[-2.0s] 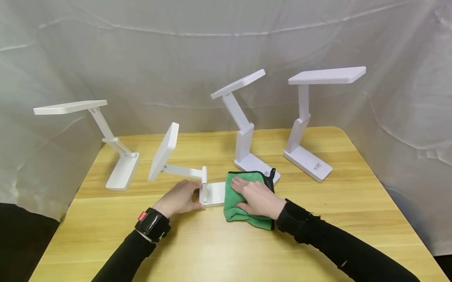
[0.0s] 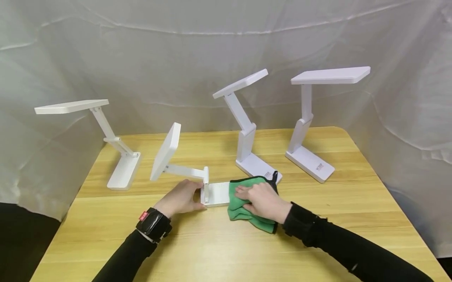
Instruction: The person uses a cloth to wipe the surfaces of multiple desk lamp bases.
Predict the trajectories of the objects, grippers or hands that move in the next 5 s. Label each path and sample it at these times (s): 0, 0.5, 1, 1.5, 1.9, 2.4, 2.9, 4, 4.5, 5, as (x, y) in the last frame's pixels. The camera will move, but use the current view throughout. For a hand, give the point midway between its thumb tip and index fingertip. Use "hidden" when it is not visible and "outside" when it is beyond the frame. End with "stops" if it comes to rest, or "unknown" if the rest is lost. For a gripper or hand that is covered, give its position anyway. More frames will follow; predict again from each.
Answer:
green cloth with black trim: (251, 203) (230, 204) (246, 203) (246, 202) (235, 202) (252, 203) (230, 203) (252, 202) (255, 224) (239, 218)
white folding desk lamp: (189, 172) (190, 172) (189, 171) (189, 172) (189, 172) (189, 172) (189, 172) (189, 171) (188, 164) (190, 155)
left hand: (207, 203) (207, 202) (207, 202) (207, 202) (207, 202) (206, 202) (207, 201) (206, 202) (202, 195) (205, 189)
right hand: (237, 200) (218, 203) (231, 201) (233, 201) (223, 202) (239, 200) (217, 203) (239, 199) (243, 217) (231, 201)

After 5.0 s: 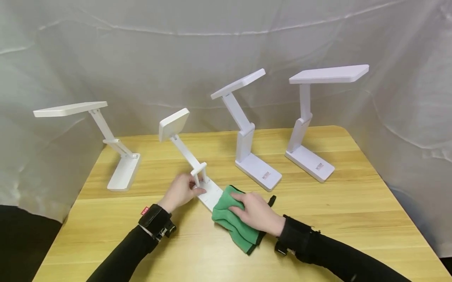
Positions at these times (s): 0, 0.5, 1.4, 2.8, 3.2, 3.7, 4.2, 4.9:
green cloth with black trim: (238, 219) (230, 203) (236, 214) (229, 213) (229, 213) (236, 215) (225, 206) (238, 223)
right hand: (230, 201) (220, 188) (222, 200) (219, 195) (220, 192) (226, 197) (217, 188) (226, 208)

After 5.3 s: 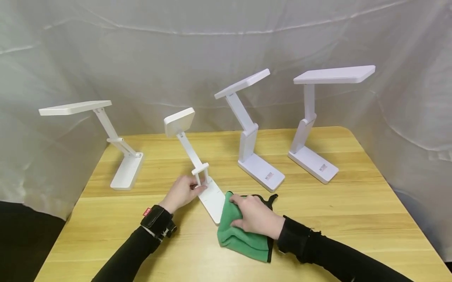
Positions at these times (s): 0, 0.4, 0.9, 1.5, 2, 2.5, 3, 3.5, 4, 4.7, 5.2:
green cloth with black trim: (244, 228) (245, 229) (242, 227) (246, 228) (231, 215) (238, 208) (237, 206) (234, 207) (235, 207) (239, 207) (248, 217)
right hand: (231, 211) (232, 210) (229, 210) (231, 209) (215, 219) (226, 210) (227, 215) (222, 214) (224, 209) (224, 211) (238, 209)

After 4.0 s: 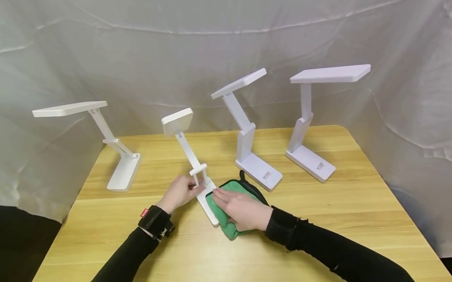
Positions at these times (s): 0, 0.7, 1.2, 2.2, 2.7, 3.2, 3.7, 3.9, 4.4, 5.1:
green cloth with black trim: (233, 207) (237, 206) (246, 216) (248, 202) (247, 202) (247, 206) (245, 207) (245, 207) (256, 200) (292, 182)
white folding desk lamp: (189, 154) (189, 154) (190, 154) (176, 142) (175, 142) (162, 129) (162, 124) stops
left hand: (205, 187) (205, 186) (205, 187) (181, 170) (185, 187) (170, 173) (170, 167) (171, 166) (183, 158) (248, 147)
right hand: (222, 209) (223, 211) (236, 208) (256, 186) (252, 188) (249, 189) (246, 189) (246, 189) (260, 185) (302, 168)

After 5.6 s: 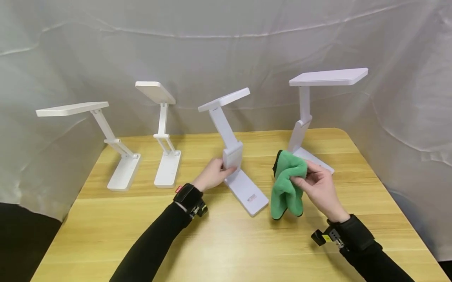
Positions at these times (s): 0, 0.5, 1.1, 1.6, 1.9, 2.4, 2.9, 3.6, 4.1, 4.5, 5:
green cloth with black trim: (288, 183) (244, 204) (241, 214) (235, 211) (246, 218) (249, 214) (245, 209) (251, 202) (258, 202) (254, 190) (265, 192)
lavender folding desk lamp: (233, 149) (224, 158) (223, 156) (223, 155) (222, 155) (222, 154) (222, 153) (221, 153) (218, 153) (214, 155) (213, 155)
left hand: (236, 165) (230, 175) (230, 175) (229, 175) (230, 175) (229, 176) (230, 174) (227, 176) (225, 175) stops
right hand: (291, 170) (238, 199) (235, 223) (229, 218) (240, 223) (243, 220) (241, 215) (239, 203) (249, 206) (244, 191) (252, 194)

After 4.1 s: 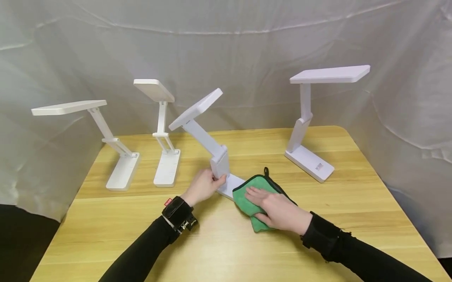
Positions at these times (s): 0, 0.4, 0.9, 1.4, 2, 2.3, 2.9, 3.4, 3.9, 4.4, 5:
green cloth with black trim: (259, 201) (255, 189) (265, 191) (249, 188) (249, 187) (258, 188) (249, 188) (262, 189) (265, 189) (249, 188) (258, 188)
right hand: (250, 205) (244, 190) (253, 193) (236, 189) (236, 188) (248, 192) (237, 189) (250, 189) (254, 193) (239, 190) (247, 190)

